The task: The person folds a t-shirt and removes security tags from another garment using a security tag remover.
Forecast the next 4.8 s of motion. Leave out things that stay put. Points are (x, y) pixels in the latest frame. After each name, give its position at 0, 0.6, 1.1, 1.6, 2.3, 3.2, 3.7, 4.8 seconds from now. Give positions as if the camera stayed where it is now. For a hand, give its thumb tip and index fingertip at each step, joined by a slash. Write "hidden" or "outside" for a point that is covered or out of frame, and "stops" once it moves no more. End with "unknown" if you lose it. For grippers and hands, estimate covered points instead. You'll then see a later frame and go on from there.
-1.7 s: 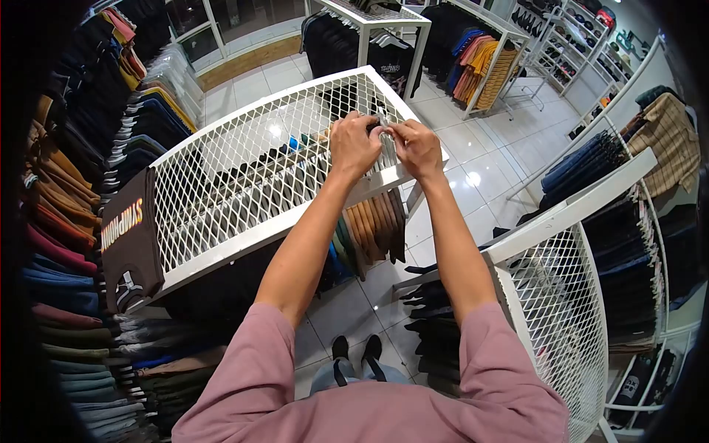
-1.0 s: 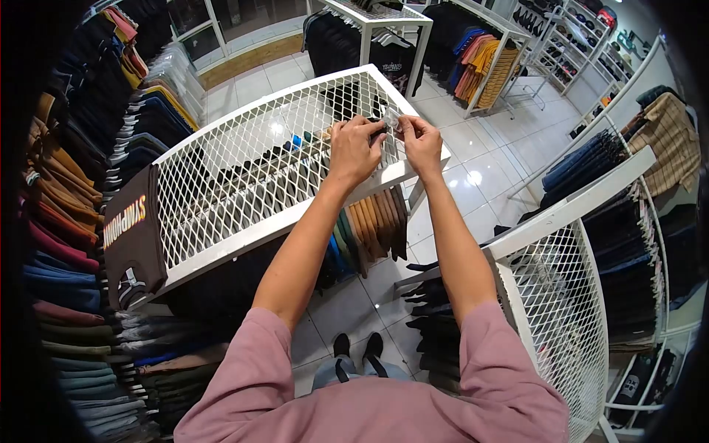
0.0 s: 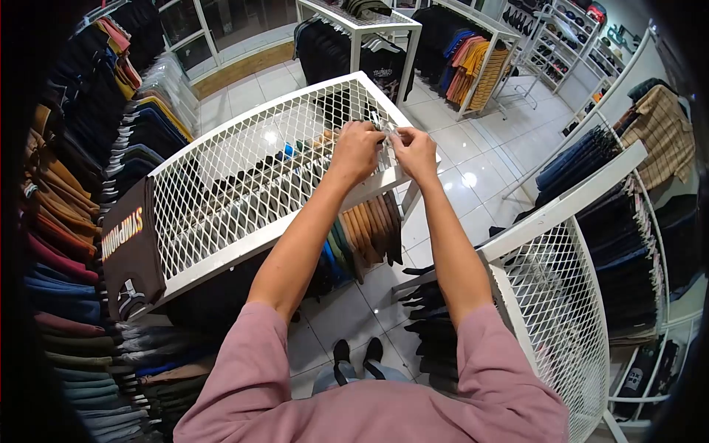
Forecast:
black digital watch on clear stand: (383, 134) (392, 125) (405, 118) stops
brown t-shirt with pink lettering: (394, 227) (394, 227) (394, 227) (394, 227) (392, 217) (388, 224) (389, 223) (400, 263)
left hand: (376, 146)/(382, 138) (402, 135)/(397, 100) (401, 133)/(399, 96) (384, 136)/(383, 110) (376, 241)/(379, 232) (372, 227)/(383, 204) (369, 230)/(386, 202) (380, 245)/(390, 217)
right hand: (388, 136)/(393, 132) (399, 139)/(404, 130) (397, 143)/(405, 134) (389, 139)/(408, 135) (397, 222)/(400, 214) (385, 203)/(392, 200) (389, 204)/(395, 204) (417, 302)/(425, 299)

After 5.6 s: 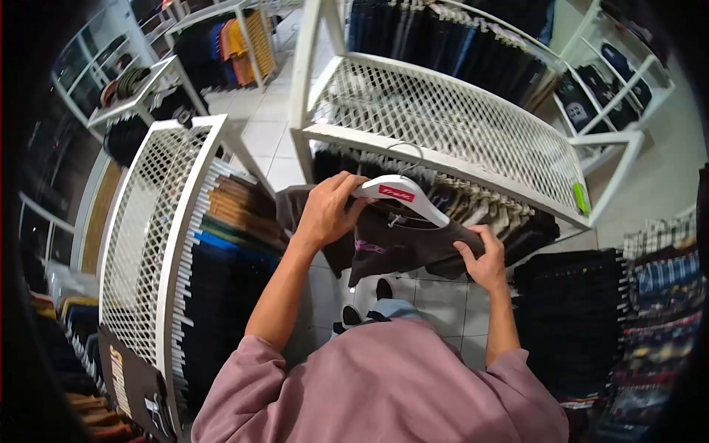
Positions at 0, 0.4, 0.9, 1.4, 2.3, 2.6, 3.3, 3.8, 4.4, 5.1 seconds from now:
brown t-shirt with pink lettering: (388, 244) (470, 258) (546, 237) (530, 235) (456, 239) (437, 258) (481, 249) (487, 254) (464, 257) (424, 233)
white hanger with red label: (397, 192) (526, 198) (549, 183) (517, 178) (398, 174) (400, 183) (435, 188) (444, 199) (423, 252) (418, 257)
green lint brush: (580, 198) (580, 198) (579, 193) (578, 198) (403, 241) (495, 191) (543, 206) (537, 213) (529, 198) (475, 199)
left hand: (365, 200)/(366, 175) (513, 215)/(524, 177) (558, 192)/(540, 174) (530, 185)/(505, 173) (418, 175)/(396, 173) (421, 186)/(398, 178) (455, 191)/(429, 182) (463, 204)/(442, 192) (415, 257)/(433, 232) unknown
right hand: (457, 242)/(468, 232) (541, 239)/(552, 227) (579, 193)/(586, 185) (585, 202)/(595, 189) (411, 250)/(423, 222) (483, 195)/(523, 175) (541, 203)/(558, 200) (537, 211)/(554, 208) (531, 201)/(545, 183) (482, 214)/(486, 179)

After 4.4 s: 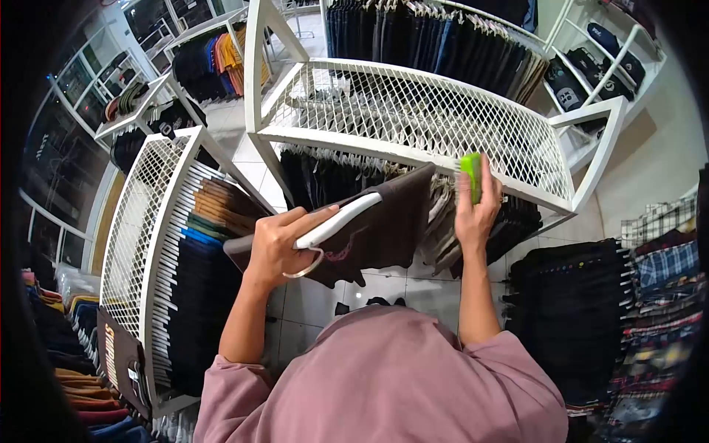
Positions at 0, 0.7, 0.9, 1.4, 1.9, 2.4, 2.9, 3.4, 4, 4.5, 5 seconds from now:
brown t-shirt with pink lettering: (366, 235) (322, 211) (310, 204) (318, 200) (314, 200) (348, 216) (313, 235) (300, 247) (251, 211) (222, 216) (236, 273)
white hanger with red label: (323, 229) (321, 235) (321, 237) (328, 233) (327, 230) (310, 214) (262, 193) (252, 165) (185, 169) (160, 168) (185, 202)
green lint brush: (471, 175) (389, 177) (446, 156) (450, 142) (440, 138) (424, 144) (399, 163) (358, 189) (291, 279) (246, 310) (230, 182)
right hand: (463, 175)/(484, 155) (389, 190)/(389, 153) (441, 160)/(449, 141) (444, 147)/(451, 133) (434, 143)/(439, 131) (418, 154)/(426, 126) (394, 172)/(410, 143) (364, 236)/(349, 192) (297, 296)/(287, 261) (259, 304)/(234, 286) (234, 195)/(238, 145)

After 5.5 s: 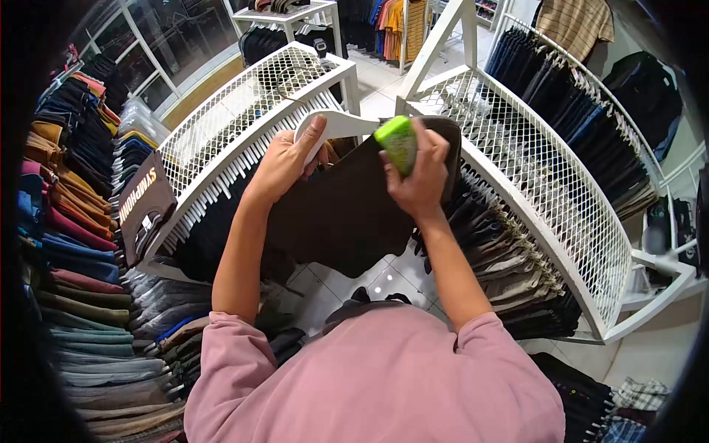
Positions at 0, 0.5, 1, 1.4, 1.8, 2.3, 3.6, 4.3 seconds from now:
brown t-shirt with pink lettering: (338, 216) (346, 216) (357, 211) (369, 214) (372, 205) (306, 190) (323, 179) (494, 269)
white hanger with red label: (326, 125) (336, 145) (331, 171) (341, 196) (343, 199) (340, 197) (336, 204) (504, 233)
green lint brush: (397, 143) (425, 152) (440, 161) (424, 158) (434, 155) (401, 153) (446, 172) (600, 294)
left hand: (319, 116)/(320, 161) (348, 151)/(339, 174) (343, 185)/(339, 172) (334, 205)/(326, 190) (325, 205)/(339, 179) (318, 201)/(336, 174) (318, 204)/(342, 184) (503, 244)/(502, 223)
right hand: (384, 158)/(418, 120) (404, 163)/(439, 132) (425, 166)/(460, 142) (420, 168)/(452, 135) (425, 168)/(444, 134) (395, 166)/(403, 135) (440, 178)/(454, 158) (596, 295)/(609, 297)

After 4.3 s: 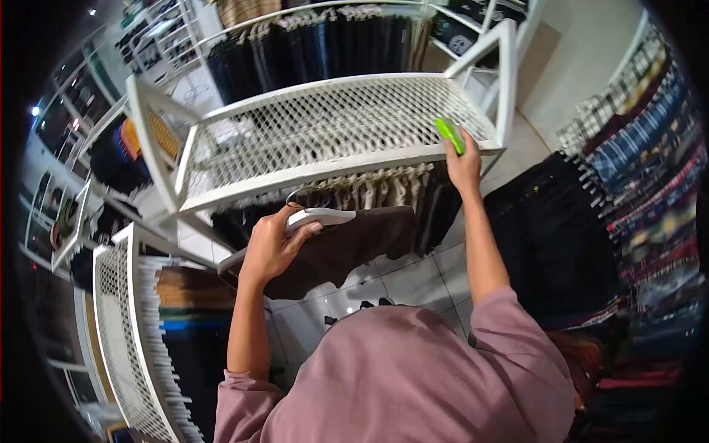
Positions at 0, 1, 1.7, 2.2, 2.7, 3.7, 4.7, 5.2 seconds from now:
brown t-shirt with pink lettering: (338, 246) (268, 271) (215, 353) (290, 285) (368, 188) (327, 135) stops
white hanger with red label: (310, 218) (212, 234) (161, 305) (231, 225) (346, 110) (314, 67) (339, 84) hidden
green lint brush: (450, 136) (466, 122) stops
left hand: (318, 227)/(303, 213) (227, 242)/(200, 231) (168, 327)/(161, 323) (223, 238)/(215, 244) (296, 175)/(268, 175) (281, 85)/(263, 95) (280, 84)/(275, 92) (279, 83)/(275, 92)
right hand: (447, 140)/(460, 127) (291, 248)/(290, 236) (230, 289)/(215, 272) (298, 211)/(290, 191) (407, 135)/(430, 128) (347, 76)/(354, 71) (350, 76)/(350, 74) (312, 74)/(313, 72)

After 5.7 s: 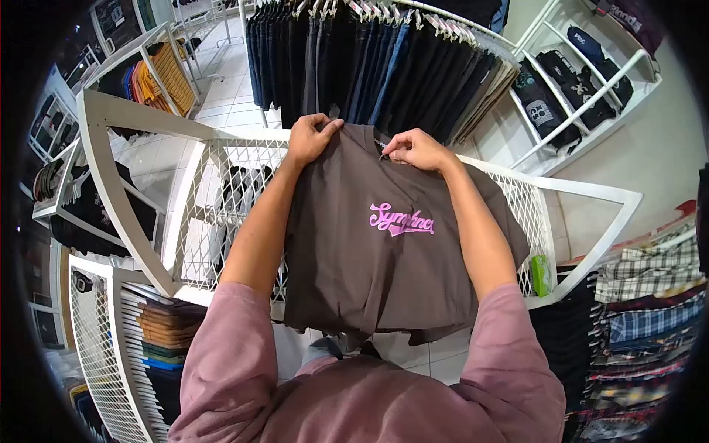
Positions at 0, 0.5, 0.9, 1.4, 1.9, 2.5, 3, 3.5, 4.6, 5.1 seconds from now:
brown t-shirt with pink lettering: (393, 235) (393, 232) (395, 234) (394, 233) (393, 240) (401, 263) (404, 275) (399, 279) (422, 342) (417, 345)
left hand: (341, 122)/(330, 129) (339, 116)/(333, 129) (370, 131)/(351, 124) (363, 118)/(354, 116) (365, 260)/(348, 245) (368, 316)/(343, 299) (380, 313)/(346, 311) (390, 315)/(353, 315) (370, 397)/(377, 391) (395, 388)/(392, 377)
right hand: (391, 157)/(384, 155) (402, 149)/(398, 147) (406, 152)/(401, 146) (400, 149)/(395, 164) (475, 213)/(487, 208) (510, 211)/(508, 212) (435, 220)/(444, 220) (426, 200)/(440, 203) (425, 392)/(425, 384) (458, 384)/(456, 376)

